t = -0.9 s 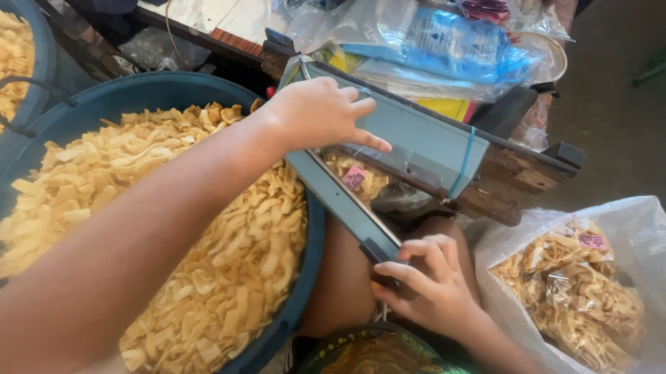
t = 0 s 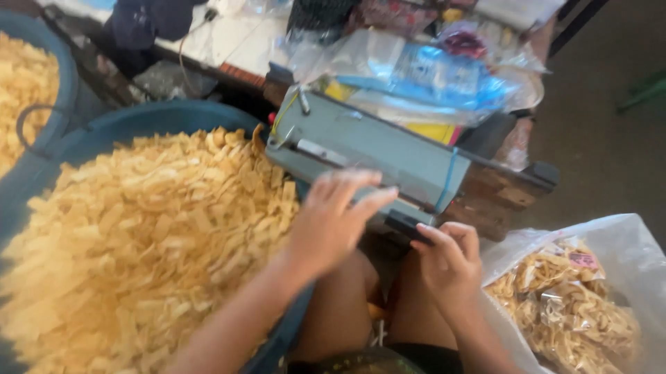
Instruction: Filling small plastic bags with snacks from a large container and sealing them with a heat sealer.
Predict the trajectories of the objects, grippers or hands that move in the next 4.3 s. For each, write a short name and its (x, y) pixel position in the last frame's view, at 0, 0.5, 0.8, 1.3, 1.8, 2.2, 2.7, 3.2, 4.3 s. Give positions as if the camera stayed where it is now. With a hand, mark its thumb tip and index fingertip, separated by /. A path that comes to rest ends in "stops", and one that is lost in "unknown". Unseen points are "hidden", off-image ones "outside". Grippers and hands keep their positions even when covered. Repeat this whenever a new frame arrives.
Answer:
grey-blue heat sealer arm: (349, 192) (347, 193) (349, 197) (348, 187) (332, 205) (338, 203) stops
small clear snack bag with pink label: (344, 203) (342, 209) (342, 209) (342, 209) (342, 209) (338, 192) (339, 192) hidden (354, 191)
left hand: (360, 206)/(388, 186) (349, 261)/(350, 249) (349, 249)/(339, 228) (351, 247)/(340, 223) (352, 240)/(341, 220) (352, 239)/(335, 220) (352, 240)/(336, 220) (349, 248)/(342, 224) (352, 249)/(346, 225)
right hand: (420, 245)/(423, 225) (419, 247)/(423, 229) (418, 246)/(423, 228) (411, 245)/(423, 228) (370, 279)/(374, 241) (373, 191)/(383, 157) (353, 180)/(358, 140) (322, 155)/(328, 118) (385, 198)/(386, 193)

